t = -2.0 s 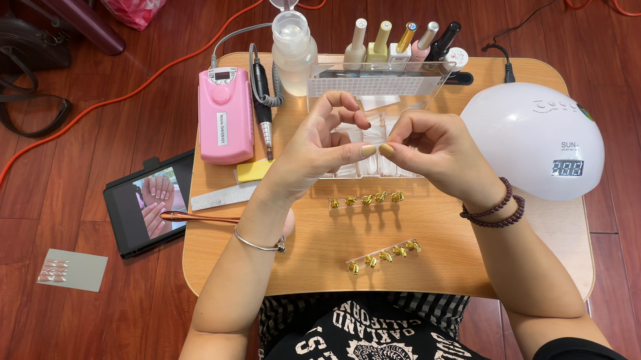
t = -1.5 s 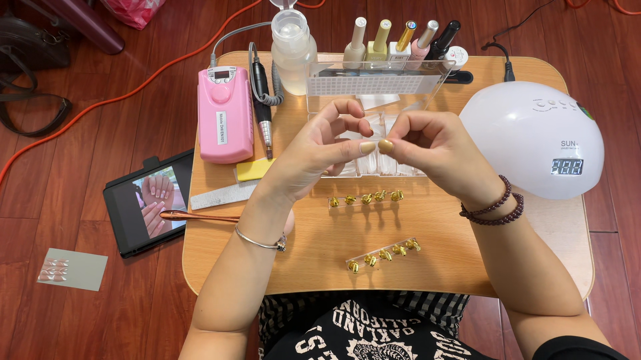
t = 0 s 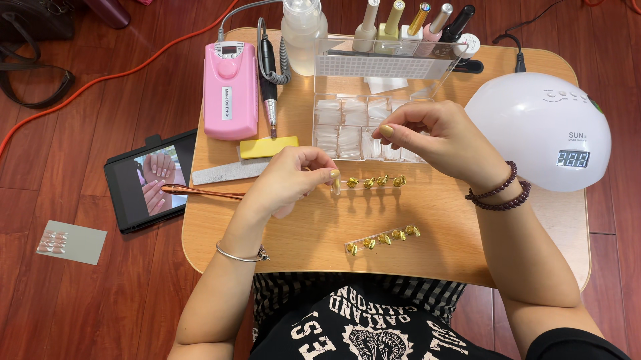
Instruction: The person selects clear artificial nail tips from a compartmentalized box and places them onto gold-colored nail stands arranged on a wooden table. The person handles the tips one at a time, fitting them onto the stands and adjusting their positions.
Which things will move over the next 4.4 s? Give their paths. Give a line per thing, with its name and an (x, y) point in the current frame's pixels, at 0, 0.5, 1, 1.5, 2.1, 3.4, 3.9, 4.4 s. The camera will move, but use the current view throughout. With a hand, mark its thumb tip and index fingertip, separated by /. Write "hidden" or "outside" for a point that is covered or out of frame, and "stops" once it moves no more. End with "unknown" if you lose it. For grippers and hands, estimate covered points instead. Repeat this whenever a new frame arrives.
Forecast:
clear artificial nail tip: (376, 135) (375, 135) (334, 185) (339, 179) stops
left hand: (332, 175)/(334, 173) (336, 176)/(337, 174) (312, 176)/(325, 167) (334, 183)/(333, 174) stops
right hand: (383, 132)/(378, 141) (382, 133)/(377, 140) (341, 195)/(342, 173) (345, 193)/(341, 171) (345, 189)/(345, 169) (349, 165)/(348, 161) (372, 188)/(361, 171) (360, 185)/(365, 173)

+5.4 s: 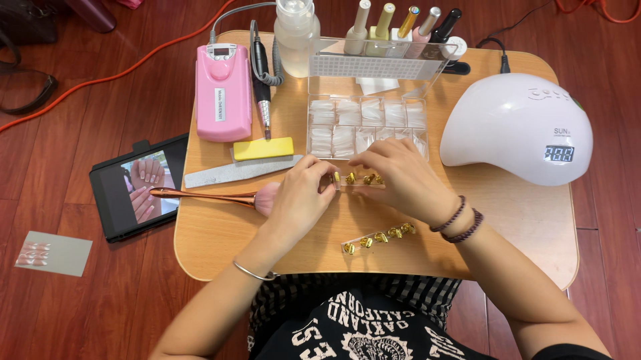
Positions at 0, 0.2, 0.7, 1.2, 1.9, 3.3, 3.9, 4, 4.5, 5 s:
clear artificial nail tip: (338, 181) (336, 182) (337, 181) (338, 179) (338, 179) (333, 175) (382, 108) (375, 103) (378, 98) (370, 103)
right hand: (359, 192)/(356, 169) (376, 188)/(376, 164) (373, 185)/(376, 176) (384, 188)/(386, 173) (401, 191)/(399, 168) (342, 177)/(343, 177) (386, 115)/(386, 91) (381, 112)/(376, 92) (386, 108)/(383, 93) (377, 110)/(372, 101)

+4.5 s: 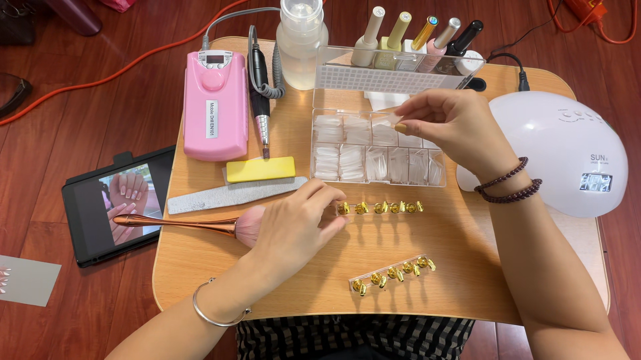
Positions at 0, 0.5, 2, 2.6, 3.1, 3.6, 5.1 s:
clear artificial nail tip: (392, 119) (382, 125) (401, 125) (388, 175) (364, 190) (350, 193) (346, 210)
left hand: (339, 221)/(340, 201) (356, 223)/(342, 192) (349, 218)/(341, 192) (351, 214)/(346, 191) (346, 197)/(359, 197) (345, 199)/(345, 203) (338, 211)/(341, 205)
right hand: (401, 130)/(398, 114) (391, 132)/(386, 122) (404, 118)/(401, 115) (400, 157)/(394, 162) (373, 177)/(364, 177) (364, 223)/(348, 176) (350, 219)/(347, 200)

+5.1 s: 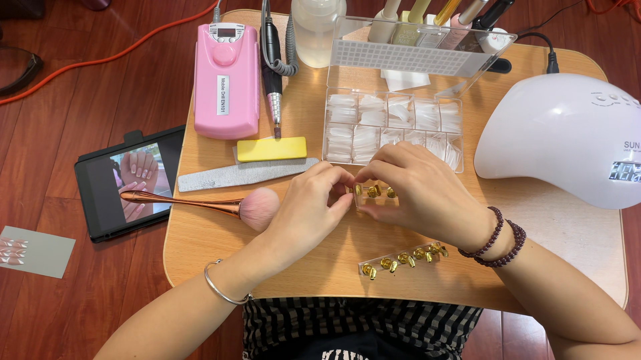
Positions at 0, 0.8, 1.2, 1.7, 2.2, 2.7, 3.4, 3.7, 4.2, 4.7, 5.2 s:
clear artificial nail tip: hidden hidden hidden hidden (393, 109) (403, 96) (410, 123) (409, 140) (409, 157) (415, 186) (421, 218)
left hand: (350, 195)/(353, 189) (350, 196)/(355, 191) (349, 197)/(354, 193) (349, 198)/(357, 189) (343, 195)/(356, 177) (341, 193)/(356, 174) (399, 113)/(393, 120) (402, 118)/(400, 129) (406, 141)/(399, 155) (417, 168)/(413, 188) (369, 282)/(365, 269)
right hand: (362, 203)/(360, 184) (357, 193)/(363, 191) (366, 184)/(367, 178) (432, 118)/(434, 109) (399, 111)/(400, 105) (419, 102)/(414, 95) (425, 134)/(425, 134) (426, 153)/(413, 150) (427, 182)/(410, 134) (421, 210)/(425, 170) (428, 242)/(429, 211)

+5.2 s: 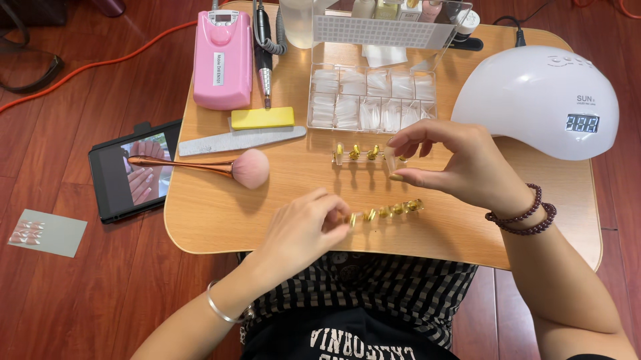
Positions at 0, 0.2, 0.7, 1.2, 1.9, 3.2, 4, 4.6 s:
clear compartment box of nail tips: (373, 83) (373, 83) (373, 83) (373, 83) (373, 83) (388, 64) stops
clear strip of gold nail stands: (372, 155) (372, 155) (372, 155) (372, 155) (372, 155) (372, 155) (382, 135) (381, 132)
clear strip of gold nail stands: (384, 212) (382, 182) (382, 172) stops
clear artificial nail tip: (391, 161) (380, 168) (355, 176) (356, 176) (353, 175) (348, 174) stops
left hand: (349, 228)/(345, 219) (341, 191)/(343, 180) (346, 183)/(348, 172) (344, 179)/(348, 173) (342, 179)/(347, 171) (322, 97)/(327, 53) (343, 140)/(344, 126) (336, 169)/(344, 169)
right hand: (395, 178)/(394, 149) (384, 184)/(380, 159) (356, 188)/(356, 164) (359, 186)/(356, 164) (356, 180)/(357, 160) (449, 107)/(446, 89) (423, 146)/(416, 140) (427, 173)/(416, 167)

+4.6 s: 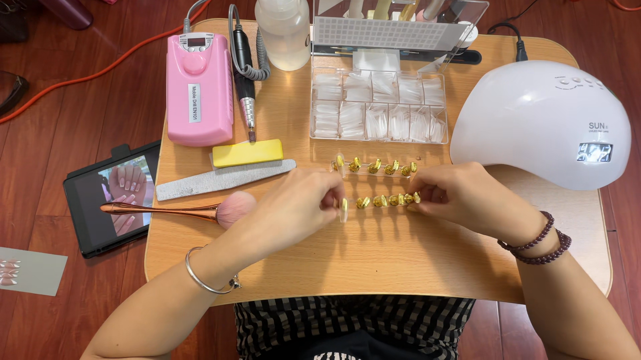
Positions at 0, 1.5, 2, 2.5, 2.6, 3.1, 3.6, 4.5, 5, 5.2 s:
clear artificial nail tip: hidden hidden hidden hidden hidden hidden (333, 103) (359, 135) (353, 140) (354, 141)
left hand: (328, 209)/(337, 209) (311, 168)/(318, 160) (336, 172)/(336, 160) (325, 168)/(329, 160) (325, 168)/(329, 160) (323, 168)/(326, 160) (308, 143)/(315, 137) (340, 140)/(342, 139) (337, 142)/(337, 143) (338, 144)/(338, 145)
right hand: (426, 204)/(414, 198) (443, 99)/(434, 93) (475, 76)/(460, 77) (420, 87)/(412, 83) (400, 93)/(393, 89) (325, 105)/(319, 105) (334, 99)/(329, 95) (380, 133)/(362, 134) (376, 153)/(364, 151) (376, 157)/(363, 148)

